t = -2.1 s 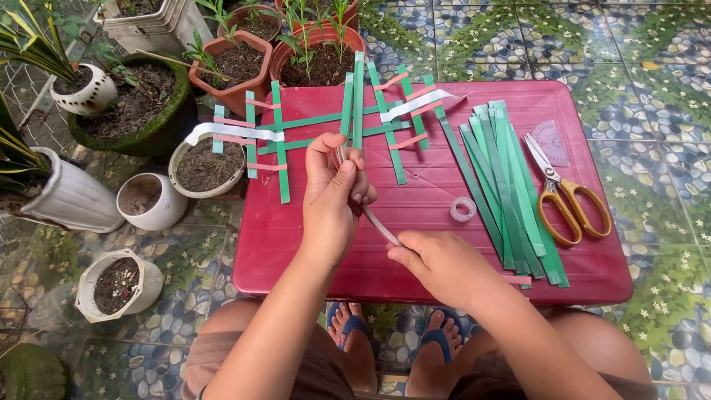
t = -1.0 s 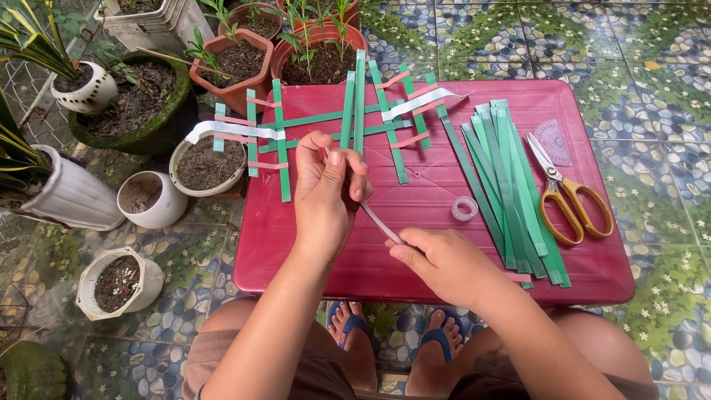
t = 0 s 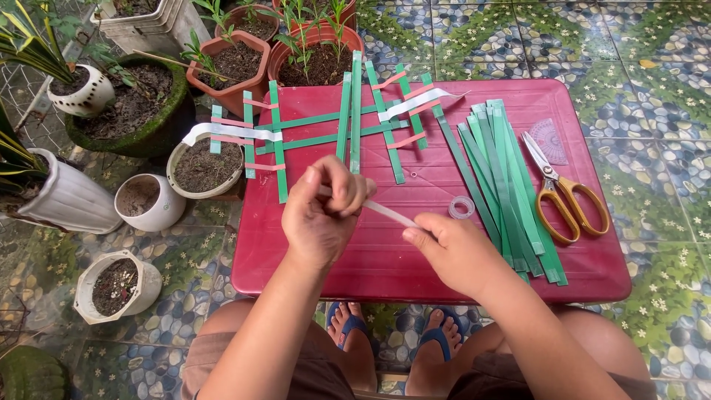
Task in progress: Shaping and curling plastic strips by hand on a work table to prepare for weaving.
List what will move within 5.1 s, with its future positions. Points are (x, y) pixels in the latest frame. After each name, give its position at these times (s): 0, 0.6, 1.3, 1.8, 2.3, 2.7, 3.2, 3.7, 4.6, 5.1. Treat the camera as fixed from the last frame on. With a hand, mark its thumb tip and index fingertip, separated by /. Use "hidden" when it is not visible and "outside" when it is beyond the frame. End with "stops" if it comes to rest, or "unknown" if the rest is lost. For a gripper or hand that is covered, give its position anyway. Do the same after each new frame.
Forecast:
bundle of pink and white plastic strips: (404, 221) (433, 207) (387, 246) (390, 244) (396, 244) (389, 241) (397, 244) (404, 248) (411, 214) (426, 243)
left hand: (309, 169)/(337, 198) (371, 177)/(397, 169) (354, 165)/(377, 179) (361, 160)/(383, 160) (367, 163)/(382, 178) (328, 156)/(334, 165) (331, 158)/(335, 172) (356, 169)/(363, 201) (282, 161)/(292, 198) (347, 191)/(355, 227)
right hand: (408, 233)/(411, 239) (434, 216)/(438, 238) (384, 248)/(386, 275) (388, 250)/(401, 272) (395, 247)/(409, 259) (397, 247)/(416, 259) (413, 245)/(431, 254) (407, 253)/(423, 265) (405, 257)/(407, 272) (475, 195)/(476, 240)

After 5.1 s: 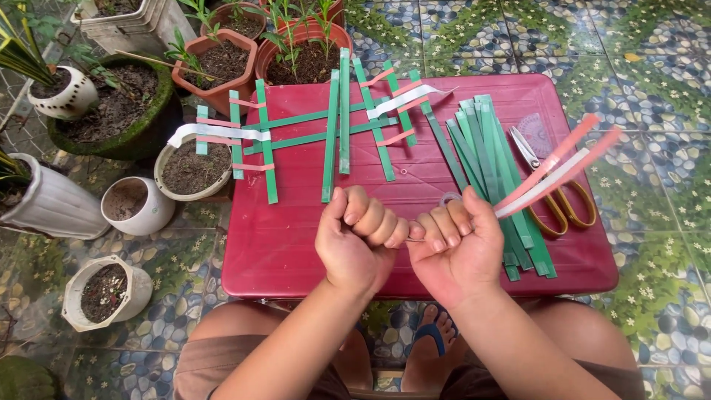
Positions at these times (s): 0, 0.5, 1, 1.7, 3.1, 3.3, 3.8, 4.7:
bundle of pink and white plastic strips: (420, 240) (444, 238) (430, 255) (434, 252) (428, 215) (435, 207) (488, 194) (439, 247)
left hand: (339, 190)/(349, 226) (365, 191)/(366, 229) (396, 196)/(386, 235) (417, 214)/(402, 244) (331, 209)/(346, 245) (353, 240)/(379, 269) (428, 251)/(427, 286) (396, 205)/(384, 239)
right hand: (468, 190)/(469, 235) (471, 193)/(487, 233) (461, 192)/(483, 224) (473, 181)/(496, 213) (463, 191)/(408, 186) (455, 196)/(409, 198) (448, 201)/(474, 223) (485, 177)/(514, 200)

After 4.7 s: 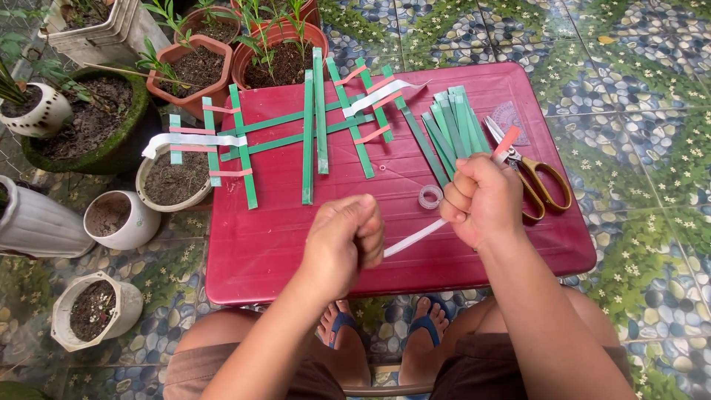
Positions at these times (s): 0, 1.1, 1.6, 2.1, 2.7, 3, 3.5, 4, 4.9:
bundle of pink and white plastic strips: (416, 238) (395, 236) (391, 238) (380, 242) (387, 223) (366, 177) (462, 185) (420, 227) (403, 223)
left hand: (368, 199)/(359, 234) (347, 191)/(340, 220) (342, 193)/(337, 221) (362, 220)/(364, 240) (286, 170)/(288, 206) (248, 185)/(268, 216) (396, 263)/(405, 293) (346, 208)/(350, 245) (308, 183)/(312, 215)
right hand: (457, 165)/(487, 185) (452, 172)/(463, 192) (443, 176)/(453, 200) (406, 194)/(431, 221) (466, 157)/(479, 176) (456, 169)/(394, 173) (433, 179)/(448, 214) (489, 146)/(496, 179) (499, 150)/(492, 164)

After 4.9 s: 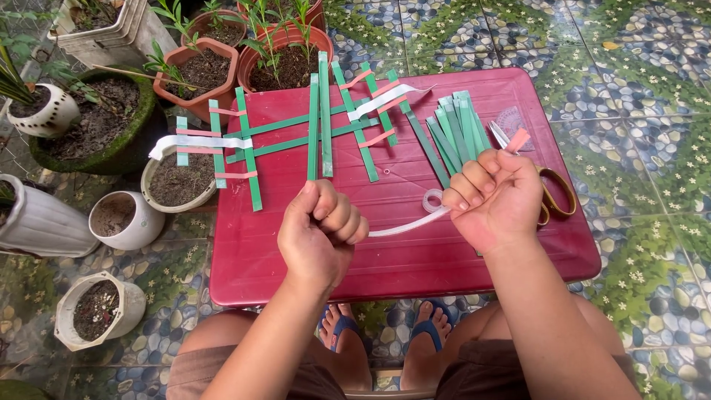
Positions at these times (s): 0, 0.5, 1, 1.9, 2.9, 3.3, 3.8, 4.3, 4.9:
bundle of pink and white plastic strips: (407, 228) (410, 235) (406, 249) (394, 244) (399, 203) (421, 224) (438, 225) (438, 218) (446, 218)
left hand: (312, 187)/(316, 218) (334, 184)/(329, 215) (374, 202)/(359, 228) (336, 179)/(327, 207) (262, 183)/(275, 211) (328, 197)/(331, 225) (338, 195)/(338, 224) (349, 188)/(351, 209) (349, 181)/(363, 198)
right hand: (503, 156)/(496, 170) (487, 156)/(498, 182) (449, 174)/(467, 197) (468, 164)/(480, 191) (434, 186)/(384, 180) (447, 177)/(455, 222) (437, 189)/(448, 229) (445, 181)/(455, 218) (444, 183)/(450, 218)

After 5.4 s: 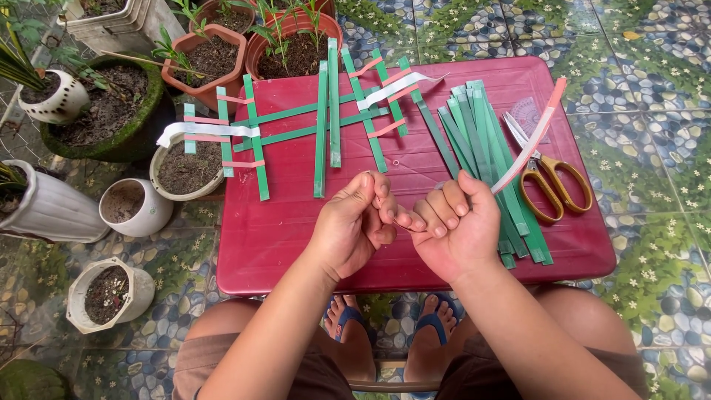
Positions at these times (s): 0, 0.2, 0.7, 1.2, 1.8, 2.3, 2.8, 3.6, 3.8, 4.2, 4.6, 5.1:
bundle of pink and white plastic strips: (461, 211) (462, 211) (461, 212) (458, 216) (458, 216) (443, 206) (455, 196) (458, 192) (458, 191) (458, 188) (452, 192) (447, 192)
left hand: (368, 174)/(381, 191) (370, 174)/(386, 191) (367, 177)/(390, 191) (374, 184)/(379, 206) (386, 187)/(388, 206) (299, 156)/(302, 175) (321, 163)/(334, 179) (323, 164)/(342, 177) (323, 165)/(341, 179) (330, 163)/(339, 184) (336, 167)/(338, 186) (349, 167)/(349, 187)
right hand: (462, 173)/(465, 214) (459, 175)/(465, 215) (459, 173)/(466, 213) (450, 179)/(460, 217) (452, 176)/(458, 213) (368, 238)/(364, 203) (390, 208)/(392, 201) (392, 207)/(394, 198) (394, 207)/(395, 199) (391, 212)/(395, 204) (385, 216)/(394, 207) (378, 229)/(398, 218)

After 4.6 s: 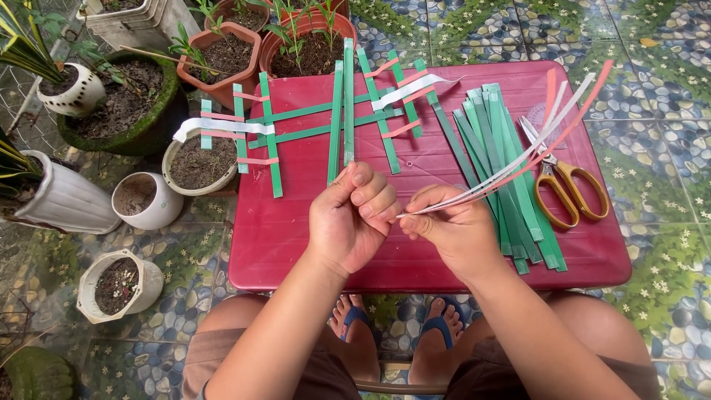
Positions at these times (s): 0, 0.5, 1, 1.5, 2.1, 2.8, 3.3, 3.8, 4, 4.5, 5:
bundle of pink and white plastic strips: (471, 194) (466, 195) (484, 207) (491, 199) (470, 195) (451, 206) (455, 206) (461, 208) (468, 203) (466, 201) (452, 197)
left hand: (354, 166)/(355, 185) (367, 167)/(367, 187) (346, 159)/(347, 179) (345, 160)/(350, 181) (354, 163)/(354, 184) (346, 163)/(368, 158) (342, 158)/(360, 145) (338, 160)/(341, 175) (347, 163)/(348, 175) (365, 169)/(362, 181) (360, 169)/(359, 180)
right hand: (401, 217)/(411, 208) (394, 230)/(414, 220) (391, 229)/(398, 218) (399, 218)/(402, 208) (396, 224)/(400, 219) (405, 208)/(405, 210) (402, 211)/(404, 209) (394, 222)/(402, 212) (394, 221)/(403, 211) (393, 233)/(409, 222) (391, 234)/(404, 213)

